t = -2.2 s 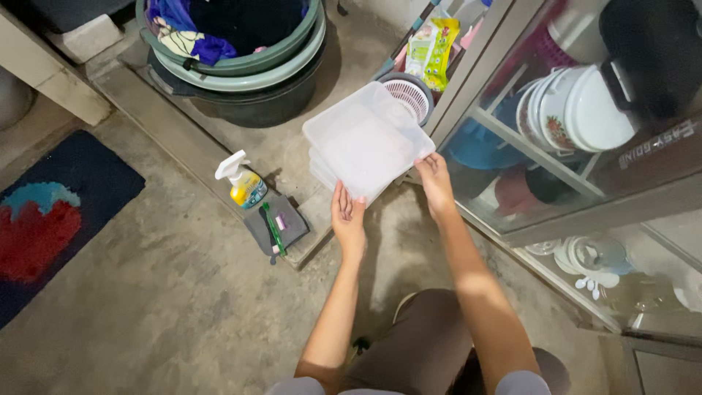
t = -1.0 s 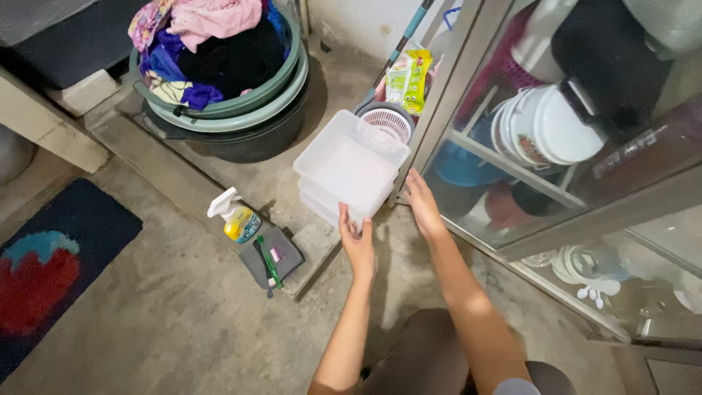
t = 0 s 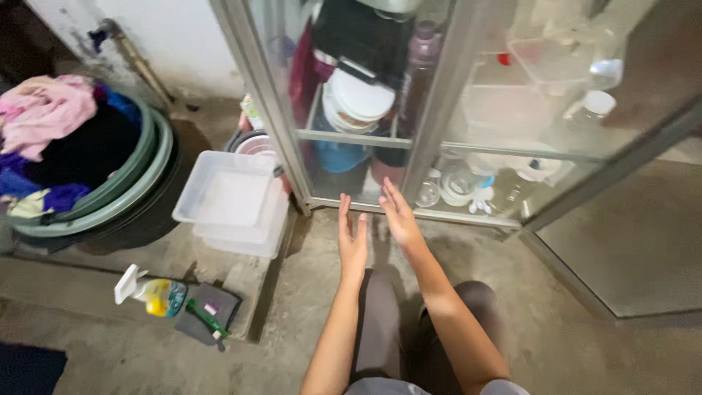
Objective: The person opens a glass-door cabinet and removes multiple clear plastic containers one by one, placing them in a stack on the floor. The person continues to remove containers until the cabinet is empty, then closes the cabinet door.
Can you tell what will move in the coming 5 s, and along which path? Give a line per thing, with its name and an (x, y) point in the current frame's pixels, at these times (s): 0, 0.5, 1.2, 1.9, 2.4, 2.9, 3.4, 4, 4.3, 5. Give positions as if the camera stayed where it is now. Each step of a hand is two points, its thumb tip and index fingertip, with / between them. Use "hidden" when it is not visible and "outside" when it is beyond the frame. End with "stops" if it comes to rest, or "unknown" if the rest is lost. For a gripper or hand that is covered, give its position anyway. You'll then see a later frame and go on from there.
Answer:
clear rectangular lidded container: (507, 110) (507, 110) (501, 124) (497, 132) (494, 142) (516, 139) (528, 149) (481, 194) (425, 208) (287, 259)
left hand: (363, 218)/(348, 198) (435, 204)/(427, 183) (456, 142)/(439, 130) (456, 156)/(444, 142) (450, 173)/(437, 152) (459, 176)/(446, 150) (449, 184)/(431, 153) (401, 235)/(379, 197) (371, 251)/(344, 221) (264, 281)/(251, 248)
right hand: (383, 201)/(387, 182) (467, 198)/(470, 183) (529, 149)/(538, 143) (528, 158)/(524, 151) (524, 173)/(525, 162) (540, 186)/(551, 165) (547, 198)/(567, 177) (514, 241)/(535, 217) (485, 243)/(490, 225) (377, 264)/(365, 248)

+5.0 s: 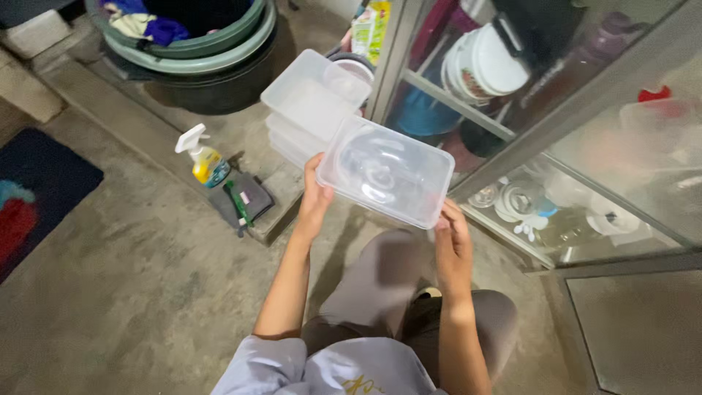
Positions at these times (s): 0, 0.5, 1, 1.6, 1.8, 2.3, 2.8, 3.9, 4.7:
clear rectangular lidded container: (385, 171) (313, 170) (268, 182) (276, 179) (278, 181) (278, 182) (279, 182) (280, 184) (285, 186)
left hand: (331, 188)/(324, 155) (266, 187)/(265, 164) (226, 198)/(225, 187) (245, 182)/(241, 172) (247, 182)/(243, 173) (250, 180)/(245, 173) (253, 173)/(247, 164) (255, 179)/(244, 169) (298, 193)/(295, 184)
right hand: (441, 221)/(435, 202) (367, 205)/(359, 191) (311, 205)/(311, 192) (302, 198)/(304, 190) (300, 199)/(303, 192) (296, 197)/(303, 188) (293, 203)/(303, 189) (287, 207)/(305, 193) (322, 200)/(329, 182)

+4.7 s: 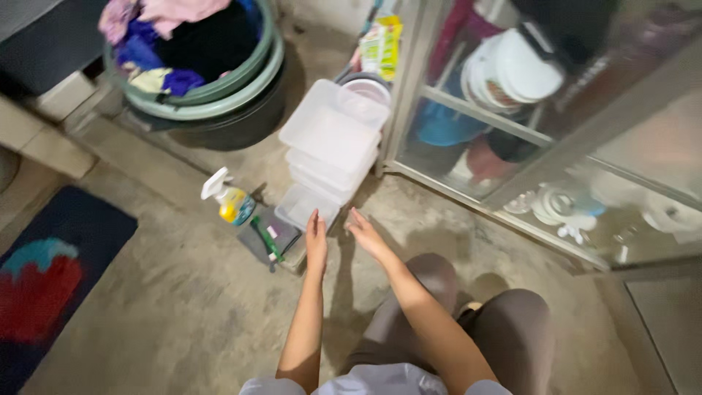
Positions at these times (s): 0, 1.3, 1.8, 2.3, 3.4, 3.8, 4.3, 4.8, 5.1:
small clear lidded container: hidden outside outside outside outside (685, 158) (679, 176) (685, 198) (658, 198)
left hand: (321, 219)/(317, 209) (526, 204)/(531, 189) (591, 166)/(594, 149) (630, 144)/(629, 137) (617, 149)/(612, 143) (600, 162)/(596, 153) (584, 182)/(584, 169) (573, 204)/(571, 185) (544, 209)/(538, 188)
right hand: (345, 222)/(350, 203) (545, 218)/(553, 195) (608, 176)/(618, 157) (676, 152)/(682, 138) (671, 161)/(698, 151) (656, 192)/(675, 186) (632, 216)/(655, 207) (622, 240)/(649, 227) (598, 242)/(626, 226)

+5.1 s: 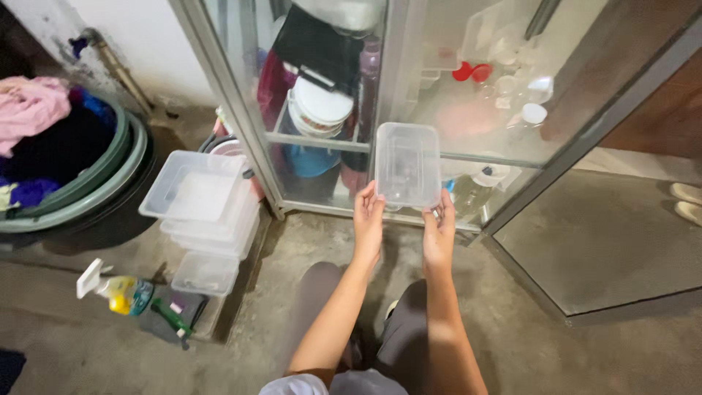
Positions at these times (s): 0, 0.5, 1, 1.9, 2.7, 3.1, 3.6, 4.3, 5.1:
small clear lidded container: (408, 165) (319, 179) (245, 197) (155, 270) (188, 281) (194, 280) (201, 280) (213, 277) (213, 277)
left hand: (380, 198)/(374, 184) (305, 216)/(299, 202) (245, 234)/(234, 222) (190, 303)/(173, 306) (215, 302)/(206, 306) (219, 300)/(210, 302) (228, 298)/(216, 298) (257, 258)/(250, 250) (350, 214)/(348, 200)
right hand: (427, 211)/(444, 191) (354, 217)/(365, 191) (294, 226)/(299, 199) (212, 265)/(210, 250) (224, 277)/(228, 264) (230, 281)/(232, 264) (237, 276)/(245, 262) (276, 243)/(278, 229) (364, 208)/(366, 189)

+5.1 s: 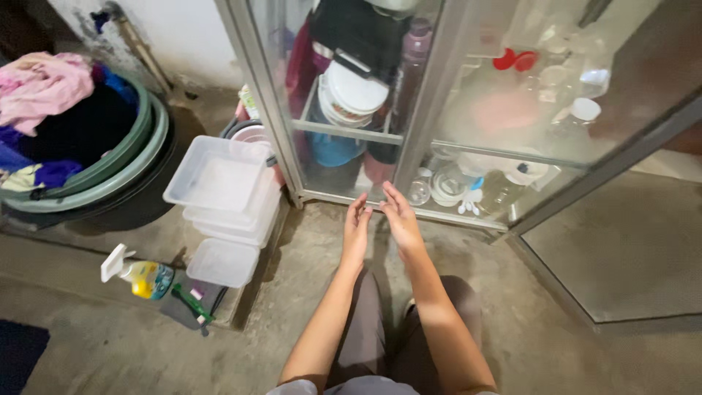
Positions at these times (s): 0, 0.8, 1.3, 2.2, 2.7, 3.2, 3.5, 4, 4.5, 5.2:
clear container with pink sticker: hidden (457, 71) (457, 71) (454, 69) (456, 82) (481, 112) (493, 136) (433, 159) (299, 168) (231, 177)
left hand: (368, 210)/(366, 195) (434, 163)/(440, 150) (436, 122)/(437, 113) (438, 113)/(434, 99) (435, 120)/(431, 114) (444, 145)/(432, 132) (452, 171)/(455, 159) (396, 200)/(396, 186) (296, 211)/(287, 198) (249, 207)/(235, 204)
right hand: (383, 205)/(385, 184) (460, 175)/(465, 158) (456, 124)/(458, 113) (433, 108)/(448, 94) (452, 112)/(460, 110) (502, 145)/(495, 140) (522, 179)/(506, 169) (483, 201)/(462, 190) (357, 198)/(354, 182) (272, 205)/(272, 186)

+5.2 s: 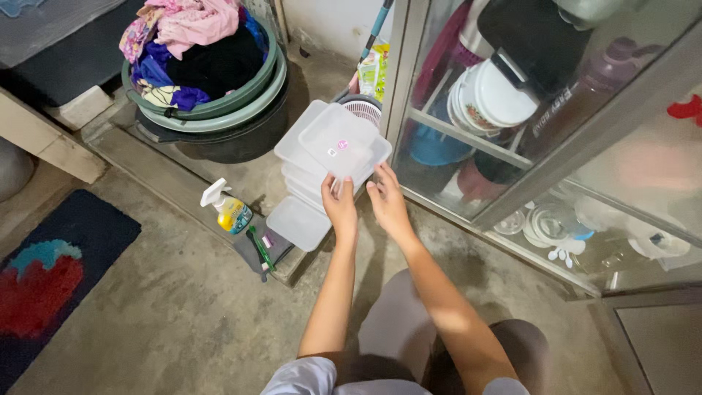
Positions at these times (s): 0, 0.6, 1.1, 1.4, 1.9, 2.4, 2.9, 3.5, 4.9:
clear container with pink sticker: (344, 146) (336, 125) stops
left hand: (347, 179)/(332, 171) (350, 151)/(333, 148) (349, 152)/(329, 148) (347, 157)/(326, 151) (354, 168)/(335, 156) (410, 185)/(399, 165) (476, 209)/(474, 187) (541, 231)/(543, 213) (670, 176)/(673, 170)
right hand: (370, 185)/(375, 166) (366, 152)/(370, 137) (364, 150)/(366, 136) (364, 155)/(366, 140) (376, 164)/(380, 148) (425, 180)/(427, 162) (487, 211)/(492, 190) (551, 245)/(561, 225) outside

